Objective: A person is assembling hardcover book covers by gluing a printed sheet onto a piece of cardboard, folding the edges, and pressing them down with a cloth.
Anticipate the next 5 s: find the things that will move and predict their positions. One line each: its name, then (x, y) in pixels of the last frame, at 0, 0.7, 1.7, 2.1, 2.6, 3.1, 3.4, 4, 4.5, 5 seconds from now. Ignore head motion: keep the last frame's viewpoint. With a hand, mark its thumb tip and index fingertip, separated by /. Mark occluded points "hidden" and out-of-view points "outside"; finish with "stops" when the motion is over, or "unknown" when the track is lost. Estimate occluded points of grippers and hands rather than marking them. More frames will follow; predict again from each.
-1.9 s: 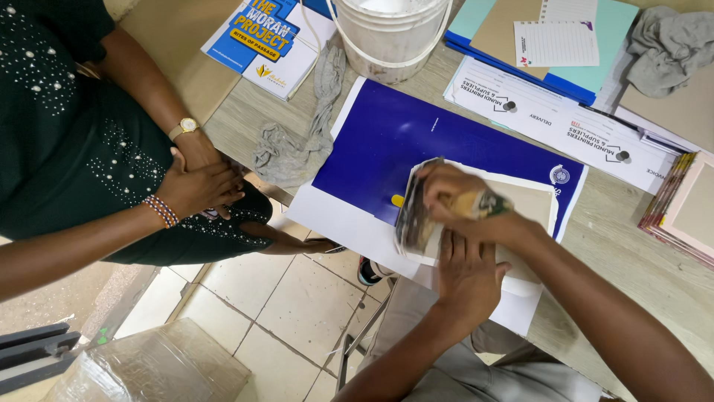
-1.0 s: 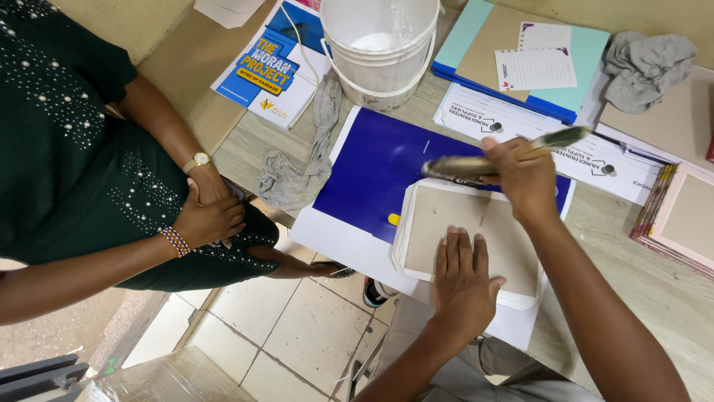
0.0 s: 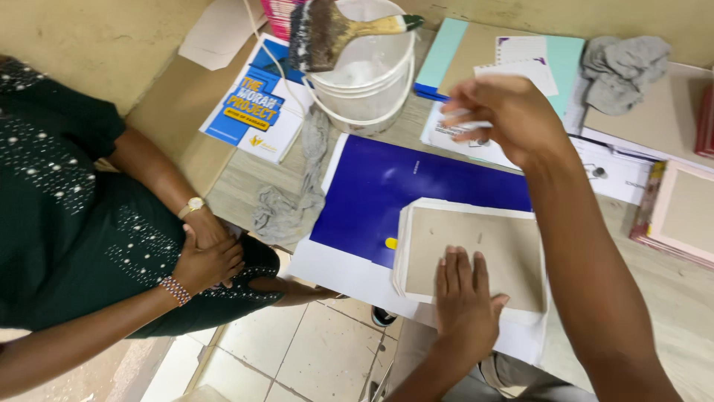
cardboard cover with printed sheet: (471, 257) (510, 266) outside (705, 393) (702, 347) (704, 347) outside outside outside outside
left hand: (506, 296)/(477, 253) (511, 320)/(491, 268) (664, 343)/outside (594, 309)/(605, 298) (601, 276)/(610, 264) (678, 324)/(685, 310) (664, 329)/(694, 322) (678, 331)/(688, 329) (685, 337)/(693, 315) (685, 355)/(665, 309)
right hand: (462, 84)/(453, 101) (559, 314)/(552, 297) (687, 324)/(666, 300) (677, 377)/(662, 338) (683, 342)/(692, 314) (683, 353)/(690, 329) outside (701, 330)/(690, 328) (678, 321)/(667, 314) (672, 320)/(665, 321)

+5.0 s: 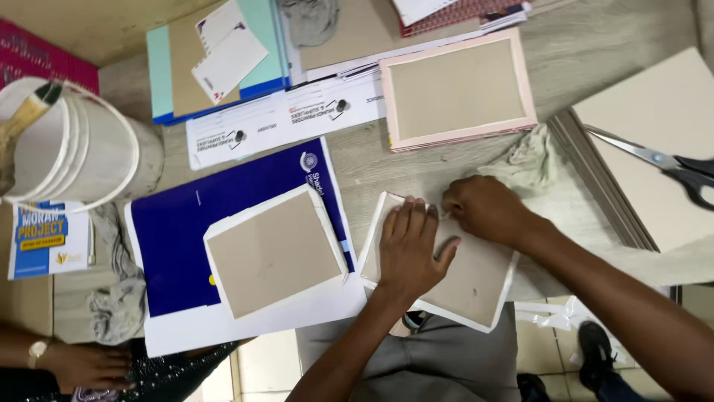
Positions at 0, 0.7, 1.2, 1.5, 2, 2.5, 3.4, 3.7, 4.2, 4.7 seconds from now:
cardboard cover with printed sheet: (437, 261) (437, 255) (433, 254) (430, 256) (431, 266) (430, 259) (437, 242) (436, 241) (423, 248) (429, 258)
pale green cloth: (521, 165) (461, 154) (503, 163) (491, 163) (582, 220) (582, 220) (582, 220) (582, 220) (582, 220) (507, 175)
left hand: (461, 241)/(433, 209) (449, 235)/(423, 213) (431, 227)/(415, 219) (427, 227)/(411, 224) (415, 226)/(410, 203) (423, 334)/(431, 326) (392, 196)/(404, 185) (431, 219)/(435, 182) (466, 244)/(454, 207) (465, 255)/(470, 238)
right hand: (451, 211)/(449, 213) (396, 191)/(395, 192) (435, 203)/(439, 209) (436, 205)/(435, 211) (552, 267)/(563, 253) (476, 259)/(483, 227) (481, 236)/(483, 200) (480, 231)/(480, 197) (469, 256)/(486, 232) (472, 234)/(466, 220)

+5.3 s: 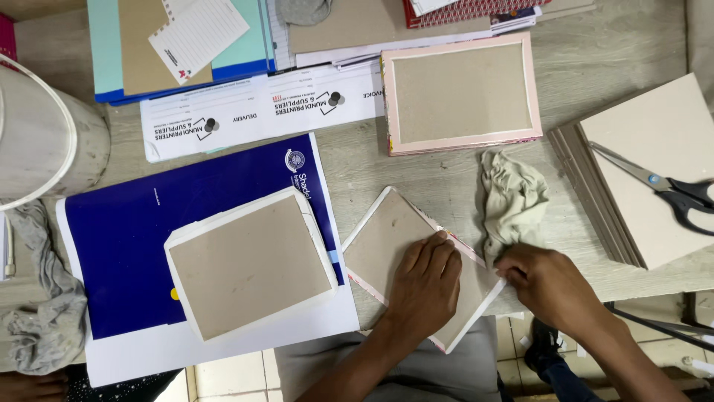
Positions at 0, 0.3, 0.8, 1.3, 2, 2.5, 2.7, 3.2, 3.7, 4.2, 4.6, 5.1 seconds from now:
cardboard cover with printed sheet: (423, 269) (425, 271) (428, 275) (427, 281) (421, 283) (423, 284) (424, 281) (419, 281) (417, 279) (420, 279) (416, 276) (423, 287)
pale green cloth: (511, 202) (492, 185) (513, 188) (499, 187) (473, 184) (490, 195) (444, 167) (483, 188) (488, 180) (432, 166) (444, 168) (524, 217)
left hand: (452, 265)/(455, 252) (462, 266)/(459, 264) (469, 276)/(464, 235) (470, 282)/(456, 235) (461, 288)/(425, 245) (458, 281)/(422, 233) (453, 275)/(417, 235) (445, 265)/(425, 223) (439, 262)/(420, 226) (431, 263)/(414, 247) (427, 260)/(414, 251) (412, 258)/(407, 263)
right hand: (506, 266)/(497, 272) (460, 232)/(455, 236) (484, 247)/(477, 252) (462, 240)/(453, 240) (446, 239)/(436, 243) (489, 262)/(480, 259) (417, 217)/(415, 222) (463, 251)/(459, 259) (452, 237)/(446, 230) (400, 210)/(396, 215) (397, 206)/(395, 210) (530, 290)/(520, 289)

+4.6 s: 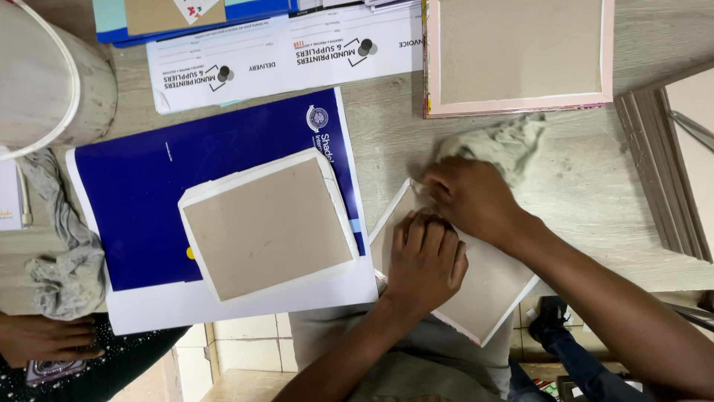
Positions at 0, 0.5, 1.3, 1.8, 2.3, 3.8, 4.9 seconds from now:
cardboard cover with printed sheet: (448, 261) (456, 274) (462, 277) (498, 324) (533, 398) (526, 390) (498, 379)
pale green cloth: (499, 146) (587, 212) (636, 232) stops
left hand: (462, 245)/(449, 234) (447, 243)/(441, 248) (450, 307)/(452, 310) (446, 342)/(435, 345) (461, 345)/(464, 351) (386, 372)/(447, 317) (420, 345)/(391, 370)
right hand: (432, 183)/(430, 188) (571, 283)/(559, 281) (469, 205)/(499, 233) (490, 253)/(506, 284) (472, 336)/(480, 343) (549, 349)/(534, 354) (594, 297)/(632, 360)

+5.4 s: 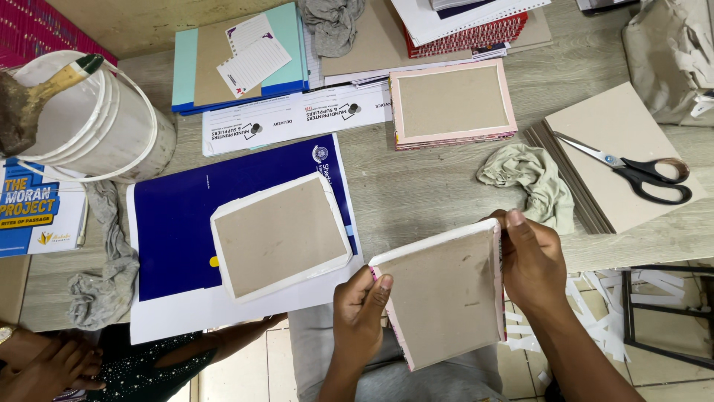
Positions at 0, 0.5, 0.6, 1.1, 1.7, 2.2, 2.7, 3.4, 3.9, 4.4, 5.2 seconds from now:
cardboard cover with printed sheet: (442, 294) (427, 292) (434, 289) (419, 302) (421, 313) (412, 312) (408, 321) (408, 289) (421, 268) (428, 262) (433, 251)
left hand: (387, 278)/(372, 307) (380, 268)/(363, 298) (398, 267)/(379, 299) (435, 283)/(434, 287) (428, 287)/(431, 291) (427, 285)/(428, 289) (416, 279)/(424, 288) (389, 229)/(408, 238) (373, 220)/(385, 219) (380, 213)/(391, 210) (390, 200)/(399, 194)
right hand: (512, 210)/(507, 256) (525, 225)/(480, 210) (487, 235)/(479, 202) (454, 277)/(446, 272) (456, 279)/(457, 284) (450, 279)/(449, 277) (431, 266)/(437, 274) (441, 248)/(435, 218) (497, 235)/(475, 229) (484, 218)/(477, 206) (479, 196)/(473, 187)

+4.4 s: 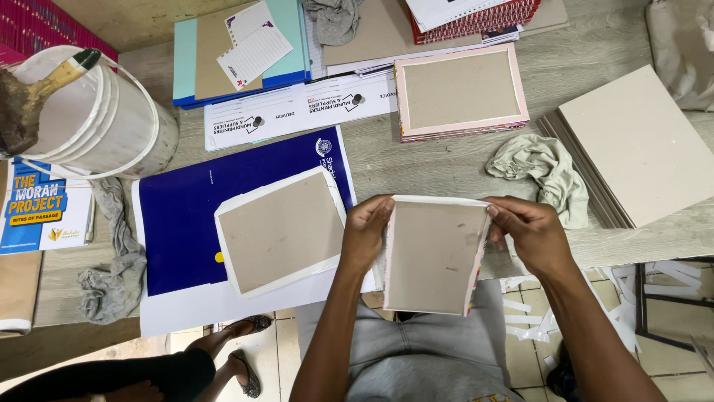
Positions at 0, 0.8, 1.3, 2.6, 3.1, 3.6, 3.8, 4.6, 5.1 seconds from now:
cardboard cover with printed sheet: (435, 256) (441, 244) (440, 244) (449, 225) (443, 233) (422, 240) (416, 245) (415, 237) (414, 236)
pale green cloth: (541, 175) (541, 175) (541, 175) (541, 175) (541, 175) (541, 175) (541, 175) (458, 156) (479, 160)
left hand: (386, 206)/(397, 202) (396, 193)/(405, 185) (394, 193)/(399, 191) (416, 193)/(411, 164) (425, 197)/(433, 173) (427, 210)/(444, 181) (419, 225)/(447, 195) (435, 218)/(443, 206) (435, 215)/(438, 206)
right hand: (494, 211)/(486, 199) (489, 188)/(482, 178) (490, 187)/(483, 178) (485, 167)/(477, 159) (459, 195)/(461, 175) (450, 220)/(465, 197) (526, 226)/(532, 203) (446, 196)/(435, 191) (454, 198)/(451, 193)

